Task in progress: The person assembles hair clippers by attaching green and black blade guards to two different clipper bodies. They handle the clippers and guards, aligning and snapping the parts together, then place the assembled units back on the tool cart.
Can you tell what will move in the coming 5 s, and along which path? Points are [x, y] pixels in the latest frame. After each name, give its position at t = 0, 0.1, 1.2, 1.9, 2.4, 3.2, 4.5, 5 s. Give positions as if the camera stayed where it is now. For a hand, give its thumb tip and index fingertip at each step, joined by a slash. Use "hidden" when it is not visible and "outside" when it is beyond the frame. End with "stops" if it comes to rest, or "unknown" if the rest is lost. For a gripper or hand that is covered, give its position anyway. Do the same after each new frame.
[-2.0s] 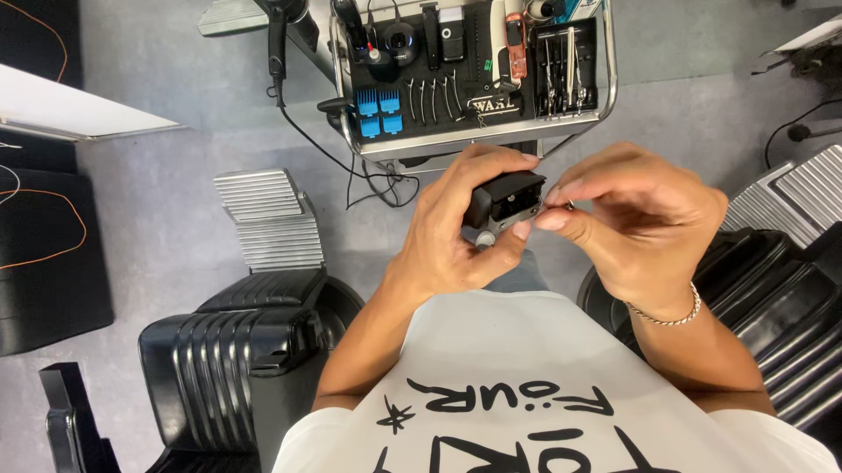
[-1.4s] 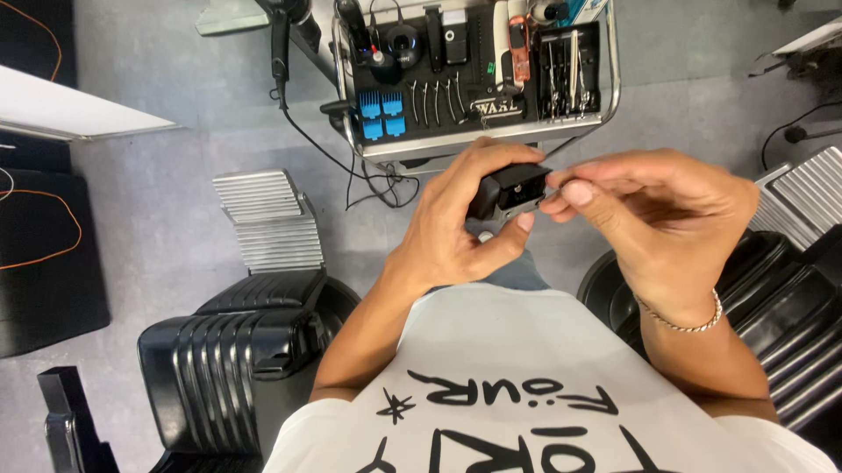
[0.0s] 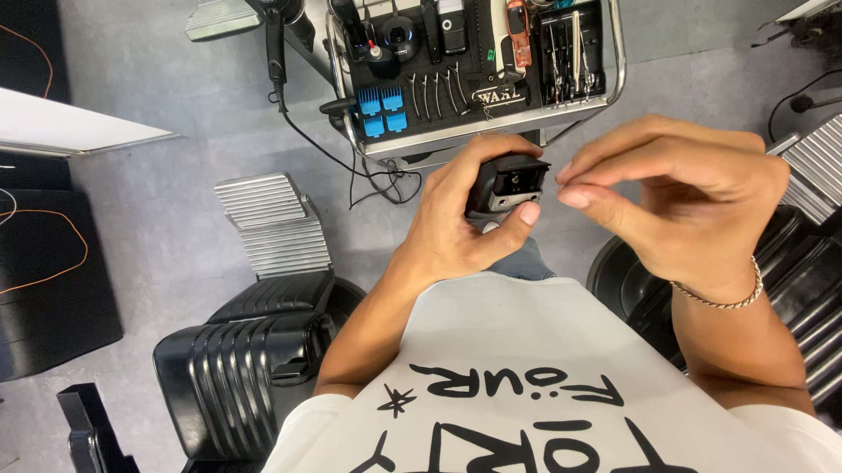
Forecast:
black hair clipper: [508, 185] [508, 185] [505, 188] [508, 188] [507, 180] [512, 180] [514, 168] [517, 167]
left hand: [536, 210]/[525, 157] [538, 211]/[525, 157] [531, 210]/[525, 163] [538, 210]/[530, 166] [514, 192]/[531, 159] [504, 195]/[527, 155] [522, 187]/[521, 131] [517, 188]/[525, 135]
right hand: [563, 184]/[580, 172] [562, 179]/[575, 168] [547, 201]/[539, 189] [557, 189]/[536, 183] [554, 183]/[534, 175] [536, 185]/[554, 172] [536, 179]/[547, 157] [539, 184]/[547, 160]

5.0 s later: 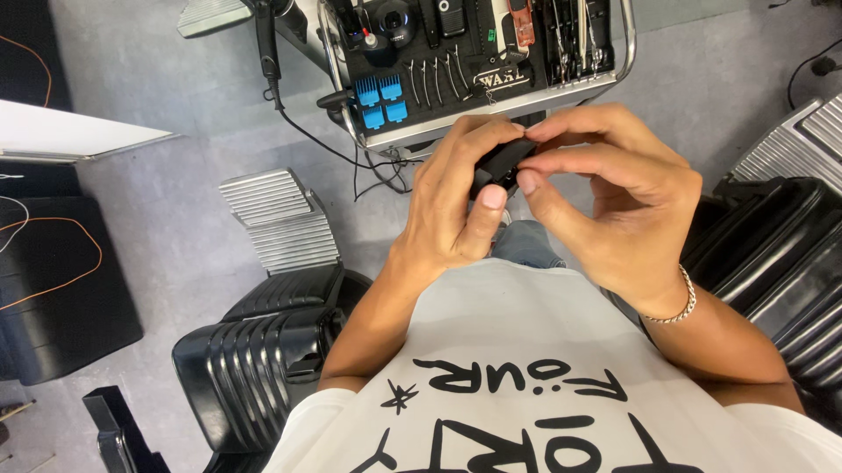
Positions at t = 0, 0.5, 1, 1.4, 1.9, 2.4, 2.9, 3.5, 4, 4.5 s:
black hair clipper: [501, 164] [505, 162] [510, 160] [509, 161] [515, 161] [515, 162] [517, 166] [515, 164] [512, 180] [514, 185]
tiny metal clipper part: hidden hidden hidden hidden hidden hidden hidden [547, 157] [540, 190] hidden
left hand: [501, 186]/[509, 129] [501, 183]/[515, 130] [515, 181]/[514, 130] [502, 180]/[511, 131] [518, 179]/[519, 131] [515, 180]/[520, 134] [518, 187]/[524, 140] [497, 181]/[520, 138] [512, 205]/[523, 142] [534, 217]/[528, 150]
right hand: [524, 181]/[530, 157] [514, 186]/[526, 168] [520, 183]/[528, 163] [531, 178]/[543, 158] [525, 181]/[537, 160] [530, 190]/[542, 167] [523, 196]/[537, 181] [554, 166]/[578, 141] [557, 188]/[548, 191] [538, 194]/[561, 178]

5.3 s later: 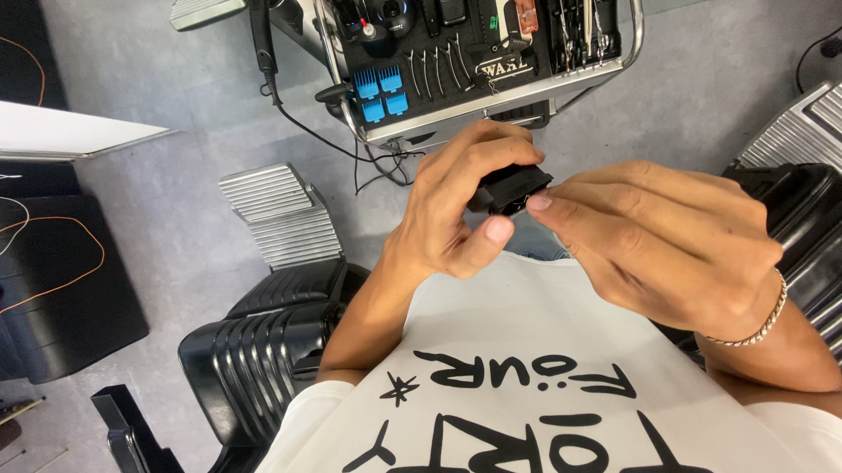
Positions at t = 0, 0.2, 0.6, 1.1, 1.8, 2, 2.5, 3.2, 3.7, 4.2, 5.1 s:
black hair clipper: [509, 188] [508, 187] [506, 184] [504, 182] [501, 181] [506, 188] [504, 189] [507, 202] [507, 198] [505, 166] [436, 150]
left hand: [514, 220]/[528, 150] [510, 220]/[528, 151] [517, 212]/[527, 154] [525, 205]/[528, 153] [507, 197]/[526, 155] [510, 203]/[525, 158] [514, 214]/[524, 159] [515, 236]/[527, 166] [520, 215]/[538, 165] [497, 159]/[528, 129] [447, 146]/[445, 130]
right hand: [548, 198]/[544, 190] [541, 210]/[540, 203] [564, 205]/[538, 200] [566, 198]/[533, 191] [533, 203]/[539, 198] [532, 209]/[551, 191] [534, 210]/[545, 194] [533, 223]/[551, 211] [534, 205]/[556, 193] [534, 156]/[534, 139] [503, 48]/[503, 42]

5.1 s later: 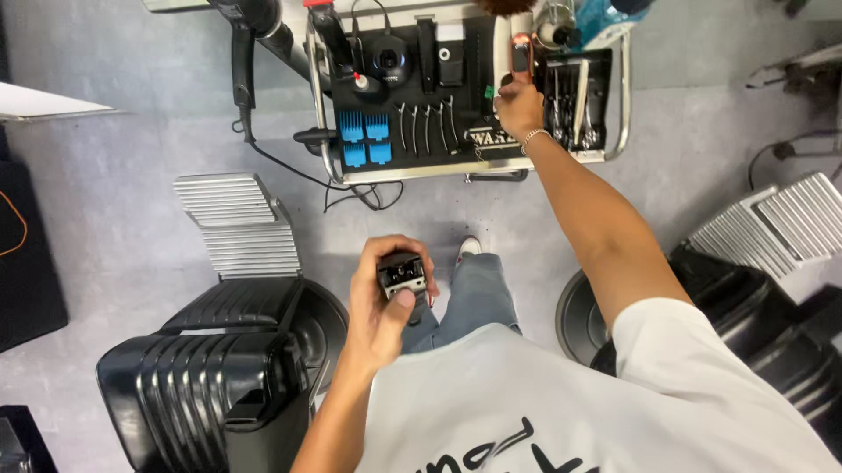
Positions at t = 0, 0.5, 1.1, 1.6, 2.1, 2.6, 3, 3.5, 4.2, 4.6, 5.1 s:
black hair clipper: [403, 279] [405, 248] [482, 275] [510, 377] [526, 414] [521, 406] [516, 404] [515, 399] [509, 396] [510, 401] [507, 403]
small green plastic blade piece: [489, 93] [513, 144] [562, 249] [599, 378] [610, 429] [565, 428] [547, 426] [540, 414] [531, 410] [531, 411] [528, 405]
left hand: [415, 290]/[417, 246] [423, 258]/[415, 222] [500, 300]/[492, 243] [525, 408]/[527, 345] [541, 452]/[540, 389] [538, 435]/[534, 386] [535, 430]/[536, 386] [534, 424]/[535, 378] [543, 432]/[535, 365] [542, 438]/[535, 369] [545, 431]/[536, 377]
right hand: [497, 92]/[498, 86] [475, 94]/[483, 84] [569, 272]/[575, 242] [609, 412]/[618, 388] [587, 443]/[614, 438] [574, 456]/[586, 440] [557, 454]/[567, 443] [553, 437]/[567, 431] [543, 435]/[560, 429] [544, 423]/[570, 431] [548, 427]/[560, 430]

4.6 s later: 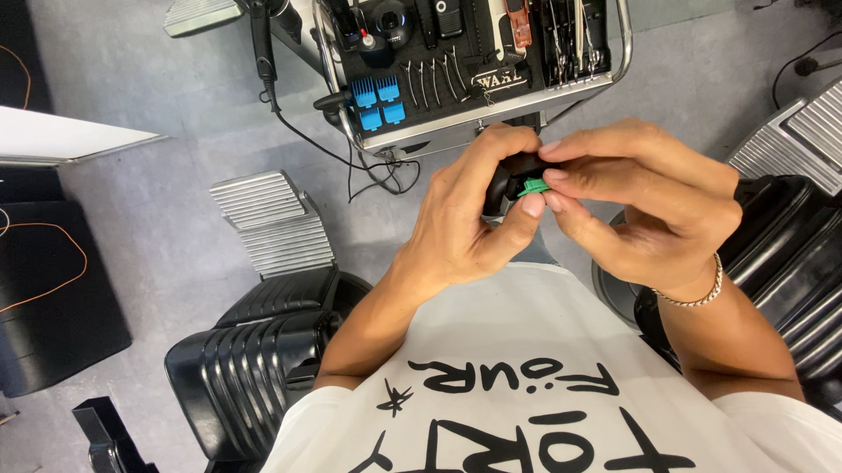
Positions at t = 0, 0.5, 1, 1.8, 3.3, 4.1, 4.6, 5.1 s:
black hair clipper: [510, 181] [508, 187] [513, 192] [499, 197] [507, 189] [510, 196] [519, 195] [513, 189]
small green plastic blade piece: [531, 188] [529, 187] [536, 190] [516, 200] [512, 174] [521, 201] [526, 190] [527, 193]
left hand: [543, 197]/[527, 151] [545, 192]/[531, 161] [552, 195]/[541, 158] [526, 201]/[528, 166] [491, 171]/[524, 154] [508, 193]/[526, 168] [504, 180]/[534, 156] [521, 181]/[533, 158]
right hand: [542, 185]/[561, 166] [549, 196]/[554, 174] [566, 190]/[560, 169] [543, 202]/[542, 177] [531, 171]/[535, 158] [537, 199]/[542, 184] [545, 180]/[548, 177] [536, 192]/[547, 185]

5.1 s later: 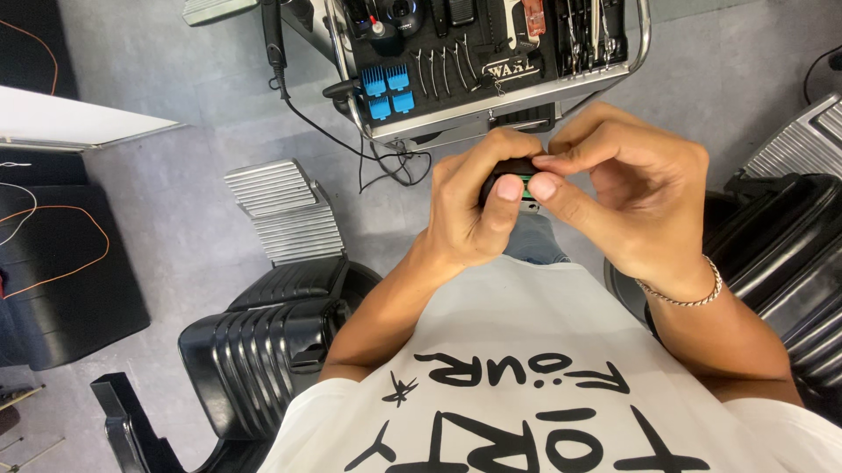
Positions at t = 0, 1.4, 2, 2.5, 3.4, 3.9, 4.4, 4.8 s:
black hair clipper: [512, 184] [516, 179] [513, 190] [511, 198] [515, 198] [517, 233] [465, 164] [452, 164]
small green plastic blade piece: [526, 188] [519, 167] [521, 190] [518, 203] [520, 203] [524, 244] [459, 131] [426, 126]
left hand: [518, 175]/[534, 153] [510, 167]/[536, 142] [498, 176]/[531, 158] [495, 189]/[529, 165] [501, 200]/[533, 163] [516, 240]/[542, 197] [429, 130]/[476, 113] [439, 167]/[434, 115]
right hand: [535, 188]/[546, 180] [538, 162]/[548, 158] [544, 175]/[541, 172] [533, 200]/[545, 193] [540, 198]/[550, 191] [544, 239]/[556, 216] [624, 93]/[605, 110] [561, 140]/[561, 147]

